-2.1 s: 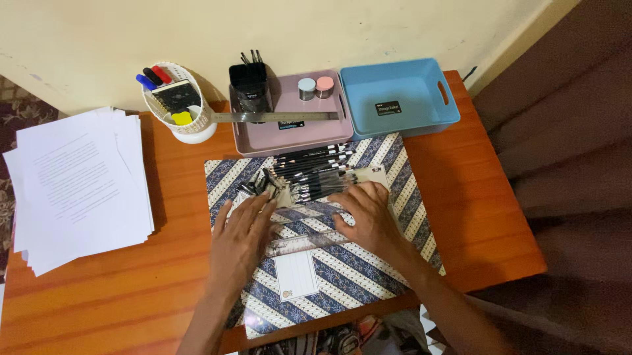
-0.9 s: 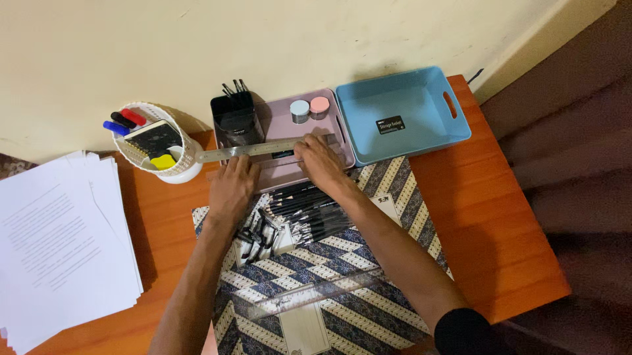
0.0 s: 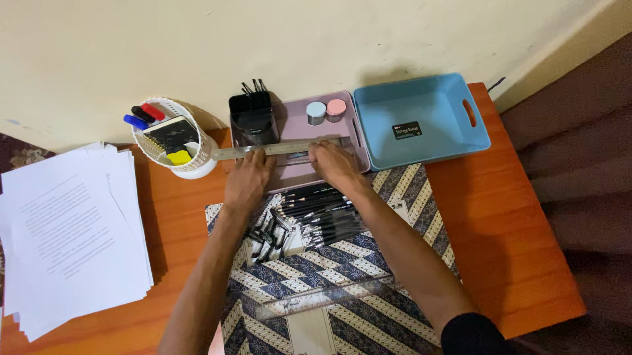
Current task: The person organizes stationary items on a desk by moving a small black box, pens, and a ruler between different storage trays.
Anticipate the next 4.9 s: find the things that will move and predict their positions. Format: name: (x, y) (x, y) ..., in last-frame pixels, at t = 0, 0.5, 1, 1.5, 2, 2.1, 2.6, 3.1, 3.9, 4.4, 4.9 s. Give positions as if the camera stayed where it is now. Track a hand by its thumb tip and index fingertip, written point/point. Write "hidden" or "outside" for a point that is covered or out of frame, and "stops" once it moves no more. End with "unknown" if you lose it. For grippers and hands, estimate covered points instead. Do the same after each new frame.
short clear plastic ruler: (294, 159) (293, 160) (310, 184) stops
long clear plastic ruler: (324, 293) (324, 293) (330, 304) (332, 292) (331, 283) (331, 284) (326, 288) (327, 289) (328, 279) stops
left hand: (260, 172)/(267, 159) (269, 183)/(272, 168) (325, 327)/(320, 299) (330, 324)/(324, 301) (333, 309)/(333, 289) (334, 310)/(332, 288) (335, 316)/(331, 288) (337, 318)/(333, 288) (323, 322)/(304, 278) (304, 321)/(277, 279) (321, 303)/(330, 283)
right hand: (317, 164)/(316, 161) (319, 171)/(319, 166) (361, 321)/(357, 293) (359, 314)/(356, 290) (337, 320)/(339, 279) (338, 318)/(341, 274) (372, 300)/(382, 261) (360, 302)/(371, 263) (359, 285)/(359, 256) (368, 288)/(364, 263) (349, 304)/(351, 273)

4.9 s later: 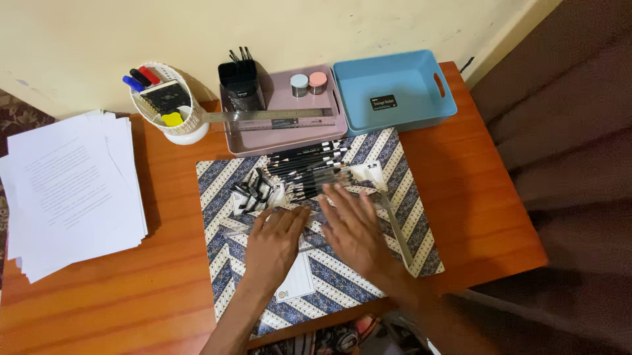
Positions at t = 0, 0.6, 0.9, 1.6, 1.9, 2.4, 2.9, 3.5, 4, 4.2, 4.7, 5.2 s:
left hand: (296, 224)/(304, 206) (283, 226)/(293, 213) (293, 228)/(295, 217) (323, 238)/(312, 203) (286, 237)/(271, 204) (309, 235)/(303, 204) (305, 233)/(308, 202) (296, 233)/(296, 204) (304, 232)/(302, 203) (311, 234)/(308, 204) (309, 238)/(302, 206) (266, 236)/(249, 204)
right hand: (322, 229)/(323, 197) (345, 221)/(356, 186) (351, 217)/(364, 182) (329, 223)/(327, 205) (334, 221)/(334, 204) (326, 232)/(321, 201) (314, 240)/(318, 199) (347, 226)/(359, 187) (333, 228)/(340, 192) (335, 222)/(328, 195) (335, 226)/(331, 195) (339, 222)/(338, 193)

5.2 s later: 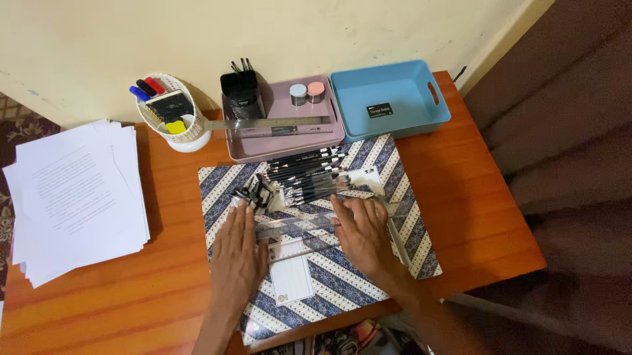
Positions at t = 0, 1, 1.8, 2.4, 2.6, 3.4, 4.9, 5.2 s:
left hand: (264, 239)/(247, 207) (296, 234)/(303, 220) (286, 231)/(289, 226) (305, 236)/(304, 219) (322, 243)/(317, 212) (305, 247)/(289, 212) (298, 232)/(292, 207) (304, 231)/(296, 202)
right hand: (335, 225)/(333, 196) (313, 244)/(314, 204) (364, 217)/(379, 180) (325, 228)/(325, 212) (324, 232)/(326, 213) (333, 233)/(331, 213) (336, 230)/(344, 194) (332, 222)/(316, 198)

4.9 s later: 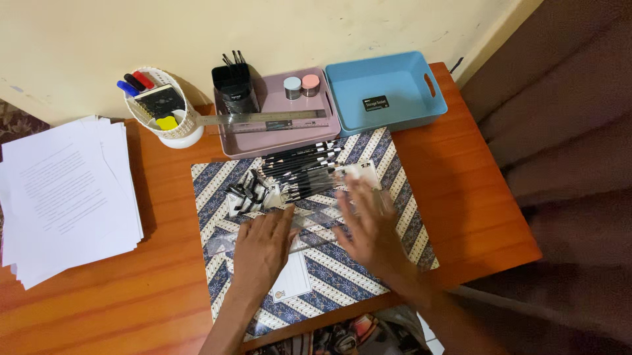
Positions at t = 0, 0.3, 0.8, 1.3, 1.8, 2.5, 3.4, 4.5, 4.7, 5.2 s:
long clear plastic ruler: (299, 221) (302, 221) (298, 210) (271, 158) (265, 132) (270, 131) (271, 136) stops
long clear plastic ruler: (305, 243) (305, 243) (305, 243) (305, 243) (305, 243) (305, 243) (305, 243) (306, 230) (302, 226) (301, 228)
left hand: (298, 231)/(291, 205) (304, 230)/(295, 200) (261, 226)/(244, 195) (248, 171)/(265, 151) (251, 141)/(259, 123) (259, 137)/(265, 128) (259, 180)/(262, 165) (304, 243)/(302, 216) stops
right hand: (336, 229)/(344, 193) (332, 220)/(316, 196) (334, 207)/(325, 186) (288, 165)/(285, 136) (284, 137)/(276, 122) (287, 138)/(281, 127) (324, 178)/(322, 163) (306, 255)/(316, 212) (304, 257)/(309, 213) (322, 250)/(328, 211)

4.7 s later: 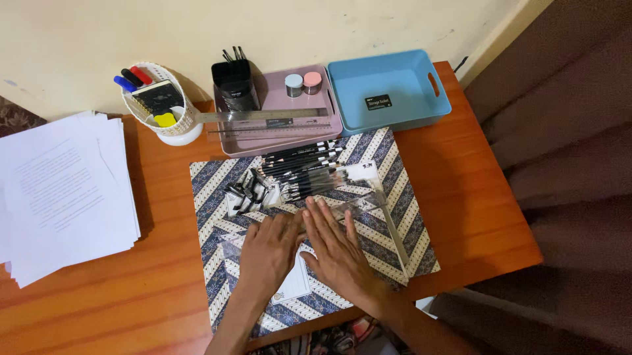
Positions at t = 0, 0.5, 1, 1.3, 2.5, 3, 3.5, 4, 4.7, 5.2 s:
left hand: (302, 237)/(300, 210) (304, 237)/(301, 210) (292, 239)/(291, 212) (302, 240)/(299, 213) (269, 245)/(252, 215) (290, 235)/(301, 216) (281, 231)/(289, 221) (285, 235)/(290, 221) (291, 240)/(282, 209) (292, 248)/(273, 212)
right hand: (303, 254)/(309, 210) (322, 247)/(328, 208) (361, 223)/(382, 183) (325, 235)/(329, 202) (329, 225)/(325, 196) (309, 242)/(310, 209) (326, 232)/(333, 198) (332, 233)/(340, 201) (326, 222)/(327, 219) (327, 224)/(327, 216)

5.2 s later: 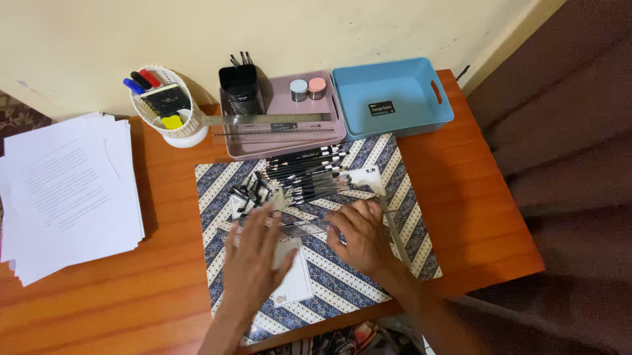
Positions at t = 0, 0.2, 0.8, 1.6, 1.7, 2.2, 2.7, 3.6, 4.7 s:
left hand: (295, 250)/(276, 215) (310, 240)/(302, 211) (304, 236)/(297, 209) (307, 239)/(298, 210) (311, 241)/(299, 207) (272, 239)/(265, 206) (288, 244)/(272, 212) (278, 237)/(289, 222) (266, 241)/(260, 212)
right hand: (329, 227)/(328, 219) (323, 234)/(322, 217) (328, 237)/(327, 206) (323, 230)/(318, 204) (323, 225)/(318, 203) (328, 223)/(327, 198) (329, 225)/(327, 218) (351, 224)/(363, 189) (321, 234)/(316, 213)

